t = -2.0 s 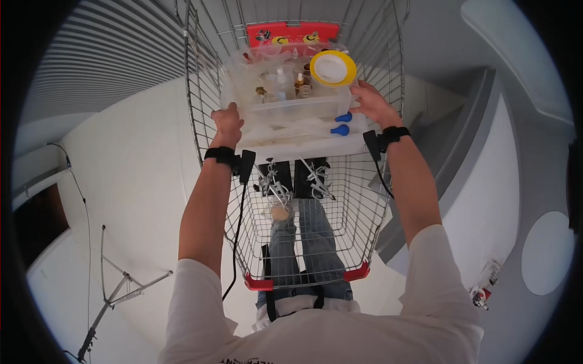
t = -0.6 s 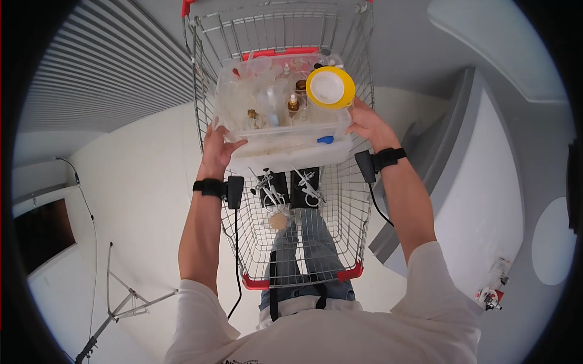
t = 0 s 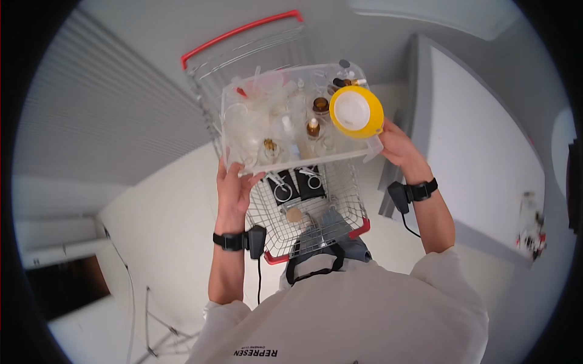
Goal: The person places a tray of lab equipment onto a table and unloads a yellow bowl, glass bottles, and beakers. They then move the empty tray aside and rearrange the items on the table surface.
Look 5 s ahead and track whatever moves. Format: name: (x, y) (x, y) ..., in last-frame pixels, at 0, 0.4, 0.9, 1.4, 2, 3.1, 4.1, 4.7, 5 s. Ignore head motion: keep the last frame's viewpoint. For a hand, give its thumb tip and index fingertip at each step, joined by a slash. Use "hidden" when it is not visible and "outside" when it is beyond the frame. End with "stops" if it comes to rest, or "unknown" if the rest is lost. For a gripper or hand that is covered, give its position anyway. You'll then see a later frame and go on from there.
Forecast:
clear plastic tray of labware: (296, 120) (412, 185) (453, 230) (479, 207) (476, 198) stops
clear jug with yellow rim: (355, 112) (449, 213) (468, 258) (494, 228) (495, 214) (499, 212) (504, 214) (532, 203) (525, 199)
glass beaker with handle: (344, 79) (455, 179) (480, 237) (497, 208) (494, 190) stops
clear bottle with grey cap: (344, 66) (463, 170) (486, 232) (501, 204) (498, 186) stops
amber dropper bottle with gold collar: (352, 83) (456, 185) (477, 240) (495, 211) (493, 195) stops
small glass beaker: (321, 107) (432, 189) (463, 239) (486, 211) (485, 197) stops
wide amber glass bottle: (321, 106) (431, 188) (463, 238) (486, 211) (484, 197) stops
left hand: (242, 165)/(234, 146) (363, 208)/(360, 181) (423, 224)/(423, 209) (466, 211)/(462, 197) (461, 213)/(458, 196) (463, 210)/(460, 193) stops
right hand: (365, 134)/(361, 113) (443, 232)/(451, 205) (463, 274)/(475, 256) (490, 235)/(495, 223) (492, 222)/(495, 204) (502, 228)/(499, 229) (501, 228)/(500, 227) (527, 215)/(525, 216) (518, 206)/(516, 207)

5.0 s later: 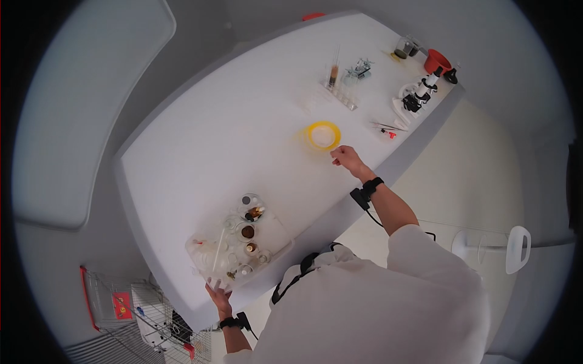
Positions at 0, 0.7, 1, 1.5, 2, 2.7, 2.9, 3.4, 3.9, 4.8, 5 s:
clear jug with yellow rim: (322, 137) (328, 114) (336, 107) stops
glass beaker with handle: (251, 207) (251, 207) (251, 207) (251, 207) (251, 207) (247, 208) (246, 209) (241, 199) (290, 184) stops
clear bottle with grey cap: (246, 201) (246, 201) (246, 201) (246, 201) (246, 201) (246, 201) (243, 200) (241, 186) (291, 176) stops
amber dropper bottle with gold collar: (255, 212) (255, 212) (255, 212) (255, 212) (255, 212) (255, 212) (252, 212) (250, 200) (296, 189) stops
right hand: (330, 152)/(332, 156) (330, 126)/(333, 130) (341, 119)/(347, 118) (345, 119)/(361, 115) (265, 213)/(262, 206) (256, 223)/(237, 192) (252, 223)/(234, 193) (248, 217)/(231, 177) (294, 199)/(285, 163) (294, 184)/(294, 170) (293, 182)/(291, 170)

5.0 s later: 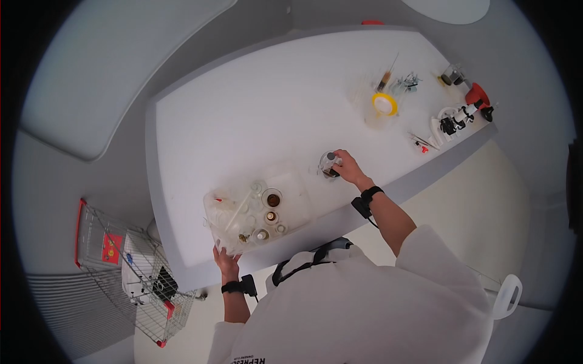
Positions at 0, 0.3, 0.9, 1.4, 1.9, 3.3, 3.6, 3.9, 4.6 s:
clear bottle with grey cap: (331, 157) (332, 156) (337, 155) (331, 157) (331, 155) (308, 91) stops
amber dropper bottle with gold collar: (332, 172) (332, 172) (332, 172) (332, 172) (332, 172) (336, 171) (336, 170) (340, 162) (317, 89)
left hand: (224, 247)/(219, 239) (222, 247)/(217, 239) (204, 259)/(202, 253) (268, 188)/(269, 178) (333, 162)/(336, 149) (310, 93)/(308, 86) (302, 100)/(299, 91) (319, 136)/(320, 127) (333, 169)/(330, 155)
right hand: (333, 164)/(333, 153) (335, 163)/(334, 153) (340, 161)/(339, 153) (335, 163)/(332, 155) (378, 180)/(375, 175) (345, 166)/(345, 156) (345, 164)/(346, 156) (347, 156)/(347, 149) (317, 86)/(317, 83)

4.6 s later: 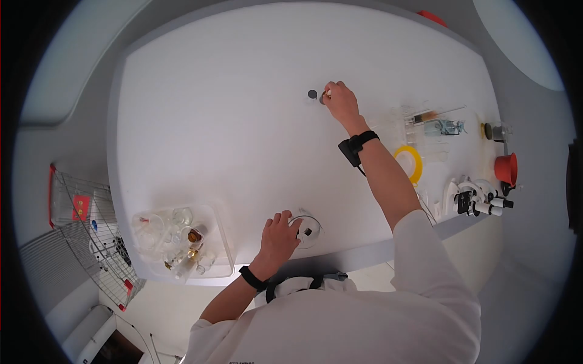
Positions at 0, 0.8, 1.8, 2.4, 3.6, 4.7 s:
small black bottle: (294, 228) (299, 228) (253, 193) (278, 100) (295, 96) (295, 96)
small clear bottle with white top: hidden hidden (321, 236) (354, 103) (342, 94) (340, 95)
left hand: (297, 239)/(299, 221) (296, 231)/(288, 229) (259, 196)/(252, 186) (282, 103)/(278, 97) (272, 152)/(273, 139) (269, 203)/(271, 193)
right hand: (326, 95)/(328, 90) (309, 243)/(306, 233) (320, 235)/(322, 228) (349, 108)/(353, 100) (338, 95)/(350, 91) (336, 95)/(345, 88)

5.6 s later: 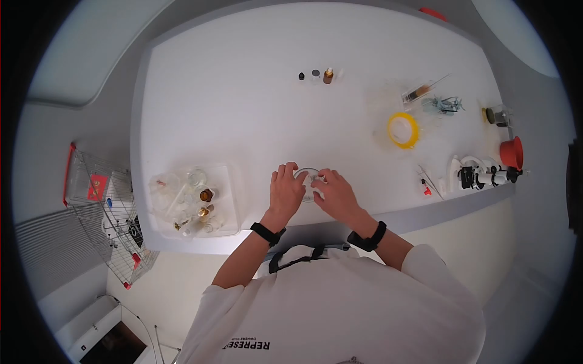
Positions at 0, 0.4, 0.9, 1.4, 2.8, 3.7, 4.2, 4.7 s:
small clear vial with pale cap: hidden (299, 181) (280, 140) (317, 82) stops
clear vial with black cap: hidden hidden (330, 134) (334, 85) stops
small clear plastic bottle: hidden hidden hidden hidden hidden (324, 167) (347, 93) (346, 89)
left hand: (303, 186)/(306, 175) (296, 180)/(295, 182) (279, 145)/(275, 138) (319, 84)/(316, 80) (315, 188)/(313, 183) (326, 182)/(326, 164) (293, 183)/(290, 163) (280, 182)/(280, 166)
right hand: (318, 191)/(316, 184) (319, 180)/(318, 179) (336, 154)/(341, 145) (327, 96)/(335, 87) (324, 195)/(324, 188) (323, 166)/(327, 152) (340, 100)/(346, 91) (342, 103)/(352, 85)

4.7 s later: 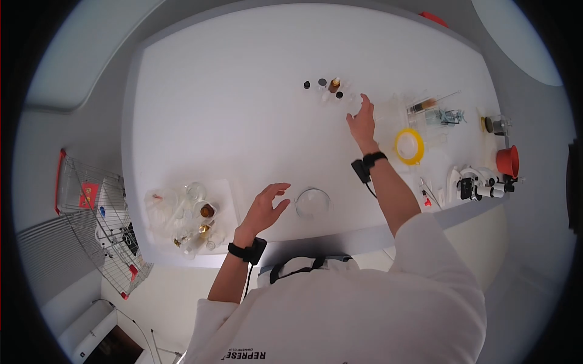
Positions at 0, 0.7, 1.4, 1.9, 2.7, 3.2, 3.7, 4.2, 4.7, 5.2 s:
glass beaker with handle: (312, 204) (323, 201) (385, 201) (415, 197) (410, 199) stops
small glass beaker: (209, 210) (209, 210) (209, 210) (209, 210) (209, 210) (209, 210) (210, 211) (203, 246) (242, 241) (244, 248)
wide amber glass bottle: (207, 211) (207, 211) (207, 211) (207, 211) (207, 211) (207, 211) (209, 213) (203, 250) (244, 247) (248, 252)
left hand: (289, 202)/(288, 186) (321, 224)/(318, 223) (288, 229)/(291, 221) (300, 234)/(303, 225) (168, 248)/(167, 242) (164, 252)/(163, 244) (163, 259)/(163, 252) (203, 262)/(183, 239) (248, 252)/(243, 226) (244, 262)/(249, 236)
right hand: (349, 116)/(361, 97) (334, 221)/(336, 216) (390, 215)/(386, 218) (410, 211)/(407, 214) (377, 229)/(380, 228) (225, 240)/(220, 230) (213, 222)/(204, 210) (210, 261)/(196, 247) (251, 251)/(246, 234) (253, 251)/(247, 242)

